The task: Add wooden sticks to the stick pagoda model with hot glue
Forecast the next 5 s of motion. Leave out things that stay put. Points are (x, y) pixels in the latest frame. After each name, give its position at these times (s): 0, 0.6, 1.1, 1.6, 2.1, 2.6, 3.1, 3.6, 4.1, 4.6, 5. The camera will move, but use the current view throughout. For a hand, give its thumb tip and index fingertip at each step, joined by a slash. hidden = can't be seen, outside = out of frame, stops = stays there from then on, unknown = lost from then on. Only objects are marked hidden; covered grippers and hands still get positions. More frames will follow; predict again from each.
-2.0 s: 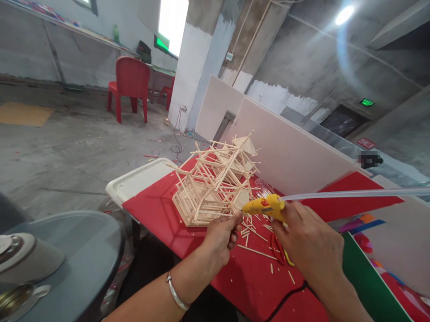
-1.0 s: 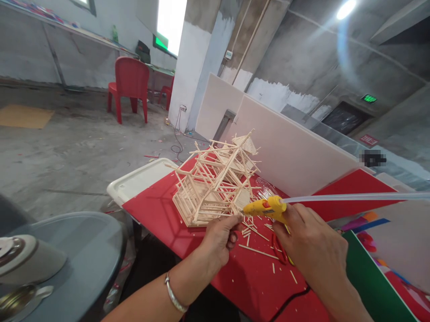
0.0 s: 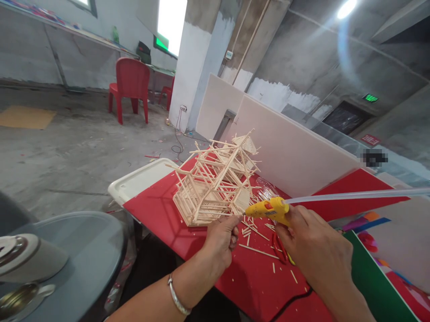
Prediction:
yellow hot glue gun: (274, 209) (270, 206) (273, 203) (300, 238) (288, 247) (286, 252) stops
left hand: (241, 217)/(234, 223) (242, 214)/(233, 224) (243, 215)/(233, 223) (243, 214)/(234, 218) (241, 213)/(237, 217) (236, 212)/(236, 216) (241, 211)/(237, 217) (242, 211)/(237, 218) (238, 212)/(239, 216) stops
right hand: (282, 219)/(285, 209) (278, 215)/(282, 207) (272, 213)/(281, 209) (295, 246)/(291, 248) (293, 252)/(295, 259) (249, 223)/(243, 219) (246, 216)/(238, 213) (247, 216)/(239, 216) (246, 215)/(238, 216) (246, 215)/(238, 214) (254, 217)/(251, 210)

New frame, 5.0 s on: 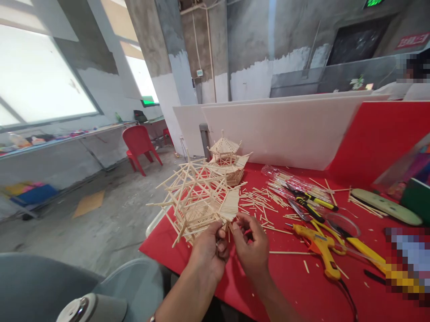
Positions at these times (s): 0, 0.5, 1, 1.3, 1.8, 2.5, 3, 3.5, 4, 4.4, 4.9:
left hand: (221, 223)/(219, 229) (220, 221)/(220, 230) (220, 221)/(220, 228) (219, 220)/(220, 229) (220, 220)/(221, 226) (221, 222)/(220, 227) (220, 223)/(221, 228) (219, 223)/(221, 227) (216, 230)/(216, 226) (218, 232)/(223, 221) (215, 232)/(224, 221)
right hand: (236, 224)/(234, 217) (233, 224)/(224, 213) (232, 225)/(224, 215) (230, 224)/(224, 214) (230, 223)/(224, 214) (230, 221)/(224, 212) (230, 221)/(224, 212) (234, 223)/(234, 214) (226, 227)/(222, 228) (227, 225)/(224, 234) (227, 222)/(227, 236)

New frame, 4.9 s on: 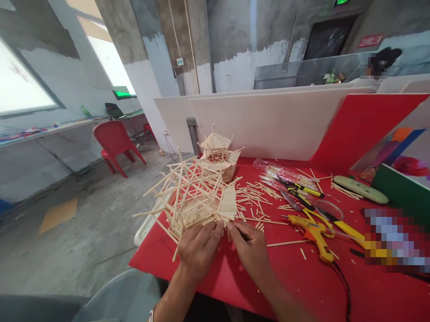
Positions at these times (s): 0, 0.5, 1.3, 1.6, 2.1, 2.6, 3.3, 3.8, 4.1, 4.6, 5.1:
right hand: (229, 225)/(230, 240) (229, 225)/(230, 239) (230, 225)/(228, 237) (229, 225)/(228, 237) (230, 225)/(228, 239) (230, 225)/(228, 239) (230, 225)/(226, 236) (230, 224)/(227, 236) (230, 225)/(229, 239) (230, 225)/(228, 238) (238, 227)/(233, 233)

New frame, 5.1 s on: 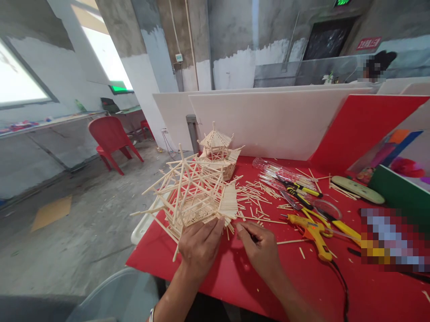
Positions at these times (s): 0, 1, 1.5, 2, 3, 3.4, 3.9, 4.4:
yellow hot glue gun: (312, 229) (312, 230) (312, 230) (304, 206) (235, 209) (233, 210) (228, 210) (221, 211)
short wooden stick: (224, 217) (225, 218) (225, 218) (223, 219) (220, 220) (219, 221) stops

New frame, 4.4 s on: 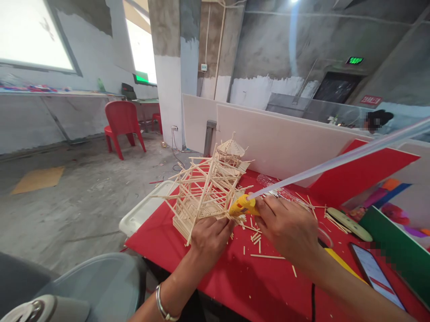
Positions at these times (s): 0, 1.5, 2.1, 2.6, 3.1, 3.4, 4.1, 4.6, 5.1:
yellow hot glue gun: (245, 206) (242, 206) (246, 205) (251, 206) (252, 206) (254, 208) (257, 208) (261, 208) (259, 211)
right hand: (257, 208)/(256, 201) (256, 207)/(252, 200) (258, 208)/(258, 201) (262, 210)/(263, 202) (264, 211)/(264, 202) (265, 214)/(266, 204) (267, 214)/(267, 205) (271, 214)/(273, 204) (270, 216)/(270, 206)

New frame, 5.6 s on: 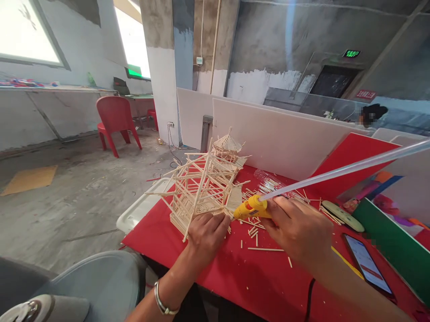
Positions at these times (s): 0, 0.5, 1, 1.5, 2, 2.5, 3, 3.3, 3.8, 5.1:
yellow hot glue gun: (255, 207) (253, 207) (252, 205) (247, 203) (255, 207) (248, 204) (254, 206) (251, 205) (256, 207) (270, 202)
right hand: (267, 210)/(266, 203) (265, 210)/(265, 203) (262, 209)/(263, 201) (258, 206)/(257, 197) (265, 211)/(264, 202) (259, 206)/(259, 198) (264, 208)/(264, 200) (263, 206)/(263, 200) (269, 209)/(267, 202) (267, 213)/(282, 201)

